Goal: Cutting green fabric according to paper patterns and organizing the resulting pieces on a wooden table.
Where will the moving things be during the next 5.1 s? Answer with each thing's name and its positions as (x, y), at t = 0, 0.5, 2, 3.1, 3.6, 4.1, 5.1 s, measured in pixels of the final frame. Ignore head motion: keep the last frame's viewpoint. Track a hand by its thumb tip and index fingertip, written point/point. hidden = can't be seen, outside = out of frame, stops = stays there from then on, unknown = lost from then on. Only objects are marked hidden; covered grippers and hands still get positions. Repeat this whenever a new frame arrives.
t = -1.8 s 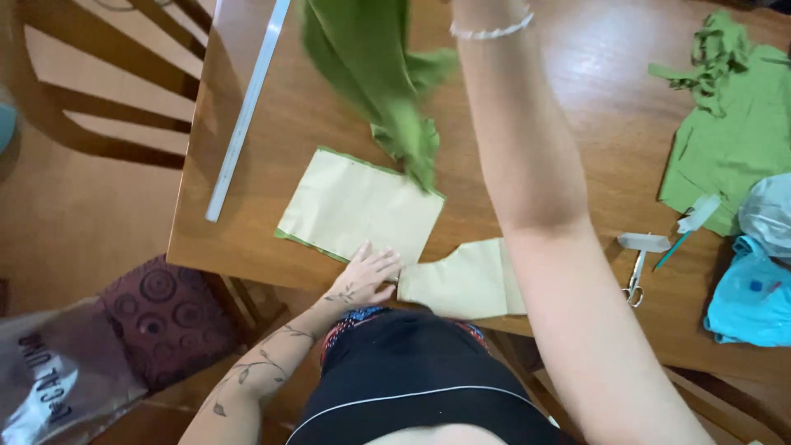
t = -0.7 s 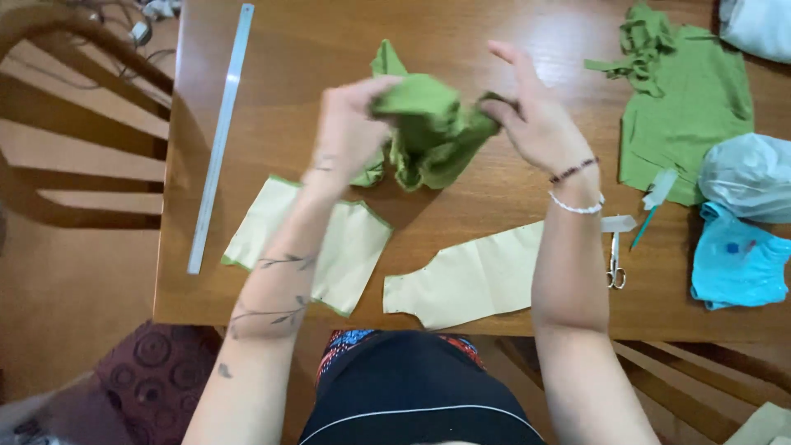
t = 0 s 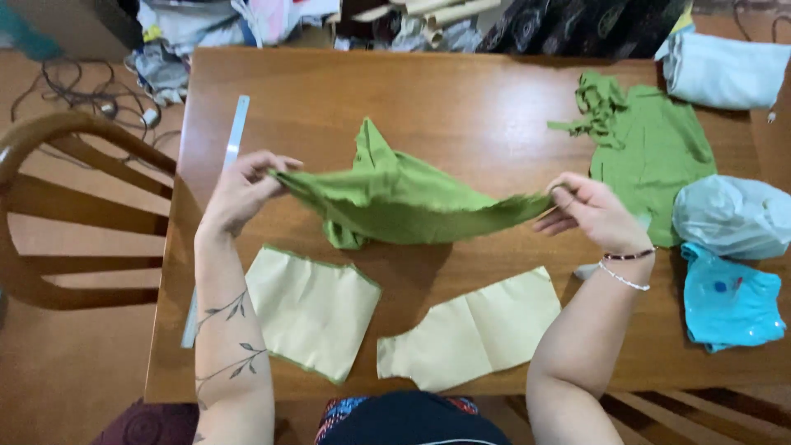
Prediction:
large green fabric with a long trailing strip: (402, 204) (405, 39) (388, 201) (378, 152) (382, 127) (418, 49) (398, 44)
left hand: (290, 171)/(290, 175) (257, 1)/(275, 8) (299, 191)/(310, 195) (284, 130)/(291, 134) (280, 94)/(281, 92) outside outside

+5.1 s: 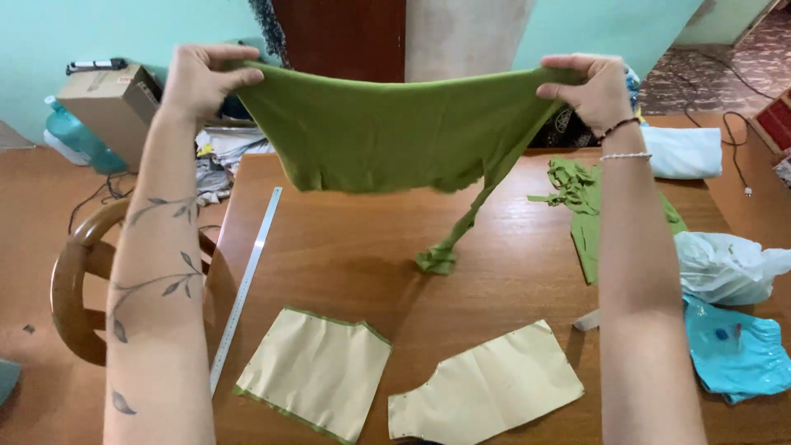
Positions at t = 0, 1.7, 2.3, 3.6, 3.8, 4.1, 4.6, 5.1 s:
large green fabric with a long trailing strip: (389, 133) (415, 189) (410, 172) (414, 281) (412, 293) (411, 290) (410, 281) (407, 282)
left hand: (259, 75)/(259, 57) (398, 183)/(405, 155) (344, 140)/(356, 138) (373, 350)/(376, 339) (375, 352)/(376, 342) (382, 334)/(384, 327) (379, 318)/(378, 310) (375, 280)/(355, 264)

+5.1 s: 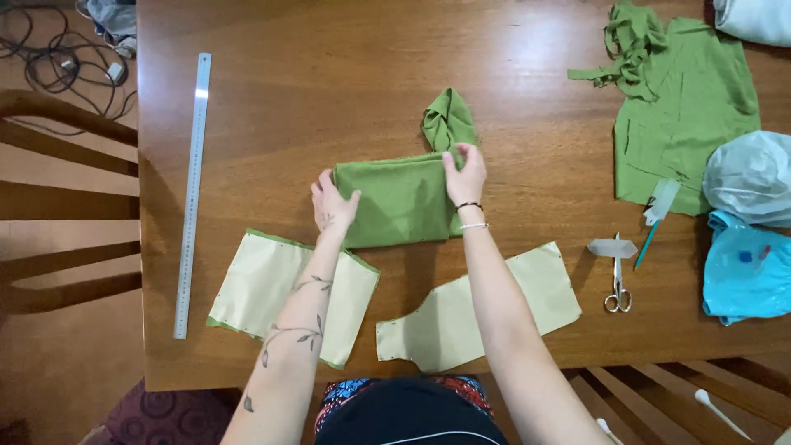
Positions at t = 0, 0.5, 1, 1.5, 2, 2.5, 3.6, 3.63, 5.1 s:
large green fabric with a long trailing strip: (398, 198) (402, 197) (374, 193) (377, 191) (376, 197) (372, 190) (405, 199) (408, 199) (251, 55)
left hand: (358, 195)/(331, 174) (444, 217)/(434, 185) (406, 231)/(413, 197) (429, 229)/(424, 201) (345, 169)/(358, 163) (406, 229)/(388, 202) (438, 231)/(423, 196) (444, 236)/(429, 201) (314, 105)/(289, 78)
right hand: (446, 153)/(459, 146) (485, 125)/(484, 125) (606, 140)/(614, 130) (700, 157)/(735, 137) (377, 301)/(367, 274) (441, 320)/(434, 304) (442, 306)/(440, 291) (441, 306)/(440, 291) (444, 345)/(445, 343)

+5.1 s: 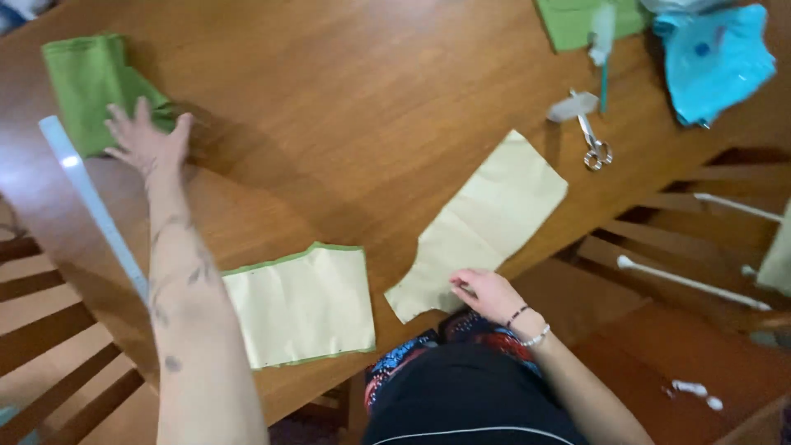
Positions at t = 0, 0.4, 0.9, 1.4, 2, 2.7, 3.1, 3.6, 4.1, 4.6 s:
large green fabric with a long trailing strip: (99, 93) (118, 99) stops
paper shorts pattern pinned to green fabric: (297, 305) (292, 304) (308, 291) (302, 139) (246, 48) (255, 51) stops
long paper bodice pattern: (480, 226) (482, 223) (463, 192) (438, 116) (401, 6) stops
left hand: (194, 116)/(148, 100) (329, 301)/(270, 294) (375, 308)/(312, 299) (342, 207)/(310, 165) (316, 113)/(287, 89) (438, 274)/(438, 279) (409, 262)/(408, 264) (601, 321)/(595, 317) outside outside/(763, 203)
right hand: (453, 286)/(453, 283) (477, 262)/(470, 233) (442, 222)/(458, 181) (452, 140)/(451, 124) (400, 91)/(403, 61) (450, 253)/(449, 252) (567, 274)/(563, 270) outside outside outside

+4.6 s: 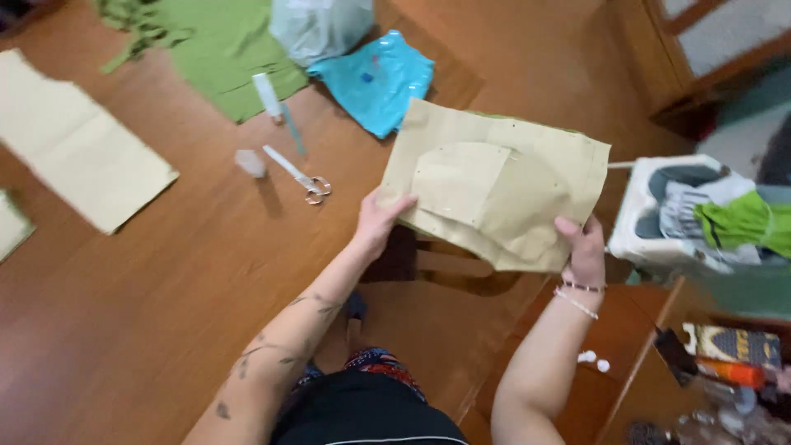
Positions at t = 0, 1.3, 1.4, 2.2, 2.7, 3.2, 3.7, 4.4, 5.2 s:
paper shorts pattern pinned to green fabric: (501, 185) outside outside outside stops
small curved paper sleeve pattern pinned to green fabric: (488, 188) outside outside outside stops
flat green fabric piece: (229, 47) (229, 47) (229, 47) (229, 47) (229, 47) (229, 47) (229, 47) (226, 12) (227, 31)
bunch of green fabric scraps: (134, 21) (134, 21) (134, 21) (134, 21) (134, 21) (134, 21) outside (122, 16) (122, 16)
translucent plastic box lid: (267, 95) (267, 95) (267, 95) (267, 95) (267, 95) (292, 95) (297, 97) (306, 99) (306, 99)
left hand: (416, 196)/(401, 186) (9, 415)/outside (4, 419)/outside (160, 320)/(133, 306) (224, 256)/(213, 246) (217, 127)/(208, 118) (205, 30)/(179, 13) (230, 52)/(222, 31) (242, 91)/(232, 65)
right hand: (554, 216)/(562, 201) (116, 411)/(124, 401) (117, 408)/(124, 398) (263, 137)/(261, 133) (257, 52)/(255, 46) (286, 111)/(279, 75) (262, 81)/(257, 62) (239, 72)/(235, 50) (251, 67)/(241, 29)

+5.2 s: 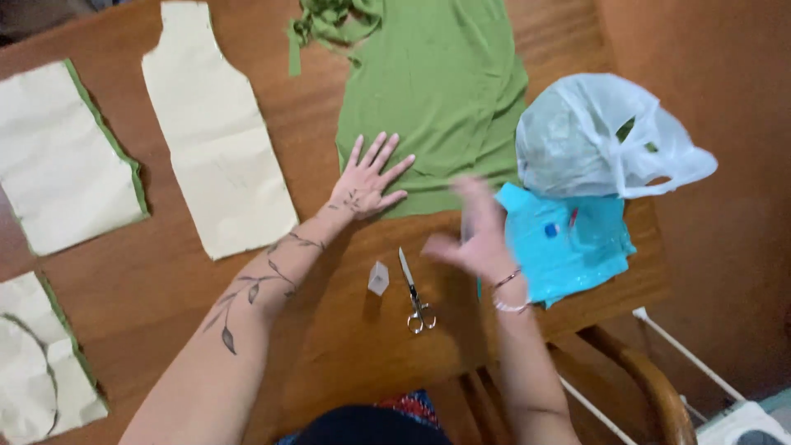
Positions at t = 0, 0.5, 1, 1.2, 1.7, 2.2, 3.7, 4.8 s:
small curved paper sleeve pattern pinned to green fabric: (25, 371) (25, 371) (25, 371) (25, 371) (25, 371) (25, 371) (33, 356) outside
flat green fabric piece: (433, 105) (405, 141) (350, 255) (291, 322) (181, 410) outside outside outside
metal scissors: (414, 299) (440, 276) hidden hidden hidden (475, 300) stops
clear plastic pin box: (378, 278) (400, 294) (450, 280) (452, 273) (469, 261) (429, 290) stops
left hand: (408, 193)/(416, 156) (384, 241)/(388, 203) (348, 353)/(346, 317) (285, 419)/(286, 386) (202, 439)/(197, 412) (216, 368)/(201, 330) (12, 369)/outside outside
right hand: (441, 232)/(457, 177) (392, 280)/(397, 268) (445, 264)/(458, 247) (439, 263)/(457, 248) (442, 255)/(465, 255) (394, 318)/(410, 322) outside/(169, 439) outside

